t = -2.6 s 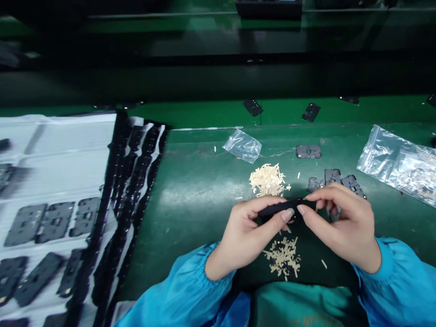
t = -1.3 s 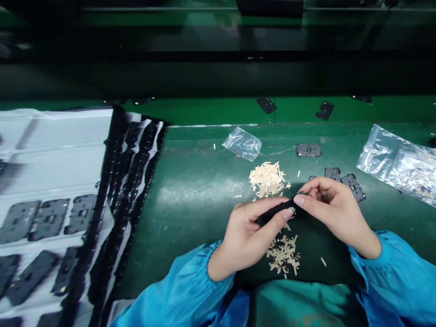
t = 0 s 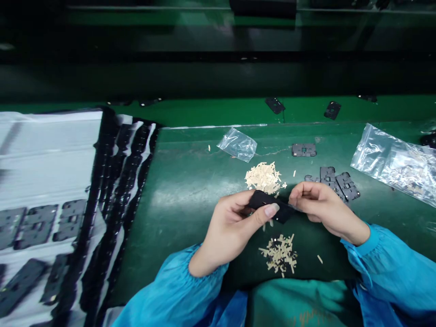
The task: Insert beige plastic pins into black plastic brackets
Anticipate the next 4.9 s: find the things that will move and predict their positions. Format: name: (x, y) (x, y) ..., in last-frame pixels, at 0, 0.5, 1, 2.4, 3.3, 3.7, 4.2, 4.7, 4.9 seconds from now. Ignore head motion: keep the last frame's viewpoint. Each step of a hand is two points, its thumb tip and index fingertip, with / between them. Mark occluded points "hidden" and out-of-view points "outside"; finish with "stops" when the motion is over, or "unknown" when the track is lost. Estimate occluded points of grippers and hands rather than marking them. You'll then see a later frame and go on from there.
black plastic bracket: (271, 206) (277, 210) (283, 205) (347, 88) (75, 162) (76, 170) (86, 168) stops
black plastic bracket: hidden hidden hidden hidden hidden hidden (176, 97) outside (25, 143)
left hand: (282, 207)/(276, 215) (287, 212)/(282, 217) (288, 201)/(281, 207) (353, 74)/(351, 75) (50, 122)/(60, 121) (84, 148)/(78, 141) outside outside outside
right hand: (290, 203)/(295, 203) (286, 215)/(297, 215) (290, 203)/(301, 222) (363, 79)/(368, 89) (211, 97)/(229, 106) (207, 89)/(209, 82) (163, 82)/(170, 78) outside/(20, 145) (12, 152)/(46, 146)

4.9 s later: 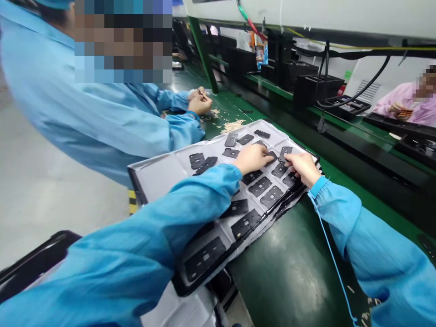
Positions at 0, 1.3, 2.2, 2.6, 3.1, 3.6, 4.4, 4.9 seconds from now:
left hand: (276, 155)/(269, 156) (364, 229)/(352, 216) outside outside outside outside outside outside
right hand: (282, 156)/(285, 157) outside outside outside outside outside outside outside

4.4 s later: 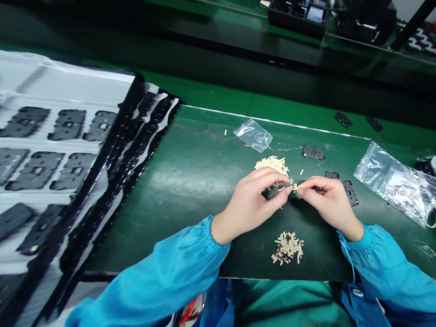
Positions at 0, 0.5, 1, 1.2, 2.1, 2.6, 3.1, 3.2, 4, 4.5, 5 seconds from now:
black plastic bracket: (313, 153) (313, 153) (313, 153) (313, 153) (313, 153) (313, 153) (313, 153) (313, 153) (313, 153) (313, 151) (315, 179)
small beige pin: (295, 187) (295, 190) (293, 196) (292, 197) (292, 201) (292, 198) (287, 193) (288, 196) (287, 197) (303, 179) (319, 161)
left hand: (289, 189)/(292, 188) (288, 195)/(296, 191) (284, 198)/(292, 198) (286, 198)/(288, 200) (278, 194)/(273, 205) (289, 203)/(293, 208) (283, 198)/(288, 206) (283, 201)/(287, 211) (284, 201)/(293, 176) (314, 157)/(309, 146) (298, 179)/(309, 174)
right hand: (298, 191)/(296, 197) (298, 193)/(295, 199) (297, 197)/(294, 204) (297, 198)/(294, 205) (298, 203)/(295, 210) (296, 200)/(294, 206) (292, 199)/(289, 199) (290, 200)/(288, 202) (291, 203)/(291, 205) (331, 175)/(332, 180) (322, 183)/(318, 163)

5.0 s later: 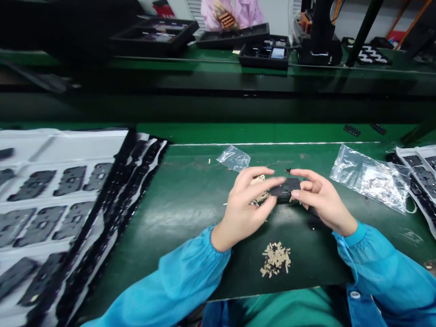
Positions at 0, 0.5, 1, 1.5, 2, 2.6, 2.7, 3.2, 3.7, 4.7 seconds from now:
black plastic bracket: (285, 188) (259, 193) (264, 199) stops
small beige pin: (288, 171) (286, 186) (283, 203) (281, 207) (280, 206) hidden hidden hidden hidden hidden
left hand: (271, 191)/(279, 184) (259, 193)/(258, 200) (262, 200)/(262, 184) (262, 203)/(264, 186) (262, 204)/(264, 186) (263, 204)/(265, 186) (263, 204)/(265, 186) (264, 206)/(266, 187) (264, 206)/(266, 188) (271, 206)/(273, 214)
right hand: (292, 190)/(290, 173) (287, 196)/(288, 188) (289, 201)/(288, 207) (288, 205)/(287, 212) (287, 206)/(286, 212) (287, 208)/(287, 214) (286, 209)/(286, 213) (285, 211)/(285, 214) (284, 212)/(285, 216) (285, 209)/(286, 213)

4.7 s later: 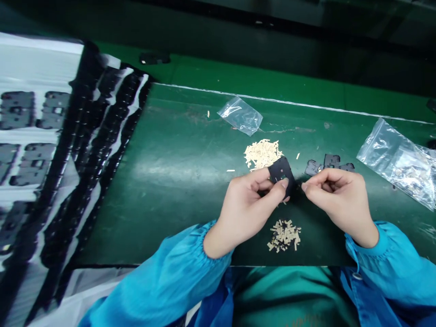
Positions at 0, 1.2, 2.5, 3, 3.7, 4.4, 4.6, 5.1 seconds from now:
black plastic bracket: (282, 176) (282, 177) (281, 177) (284, 182) (288, 182) (293, 186) (296, 179) (284, 173)
left hand: (288, 181)/(289, 191) (287, 182)/(288, 193) (286, 181)/(288, 183) (286, 187)/(291, 185) (292, 185)/(294, 182) (295, 186)/(297, 186) (298, 182)/(296, 186) (291, 177)/(288, 175)
right hand: (304, 188)/(304, 192) (301, 188)/(303, 194) (303, 181)/(311, 189) (298, 197)/(297, 202) (298, 197)/(308, 196) (302, 196)/(302, 206) (302, 187)/(301, 198) (310, 174)/(305, 192)

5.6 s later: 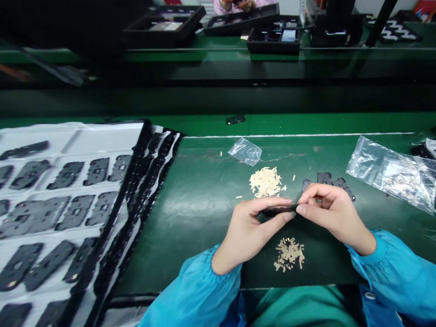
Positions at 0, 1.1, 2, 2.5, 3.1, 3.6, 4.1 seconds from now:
black plastic bracket: (279, 209) (283, 211) (283, 211) (286, 199) (327, 127) stops
black plastic bracket: hidden (415, 221) (415, 221) (415, 221) (414, 216) (356, 186) (356, 186)
left hand: (293, 214)/(291, 204) (287, 212)/(297, 207) (289, 212)/(295, 206) (292, 201)/(286, 174) (284, 203)/(282, 198) (295, 256)/(298, 234) (292, 252)/(297, 244)
right hand: (296, 210)/(300, 206) (297, 208)/(307, 207) (295, 203)/(306, 204) (290, 190)/(304, 196) (412, 226)/(422, 221) (322, 233)/(319, 225) (316, 233)/(314, 237)

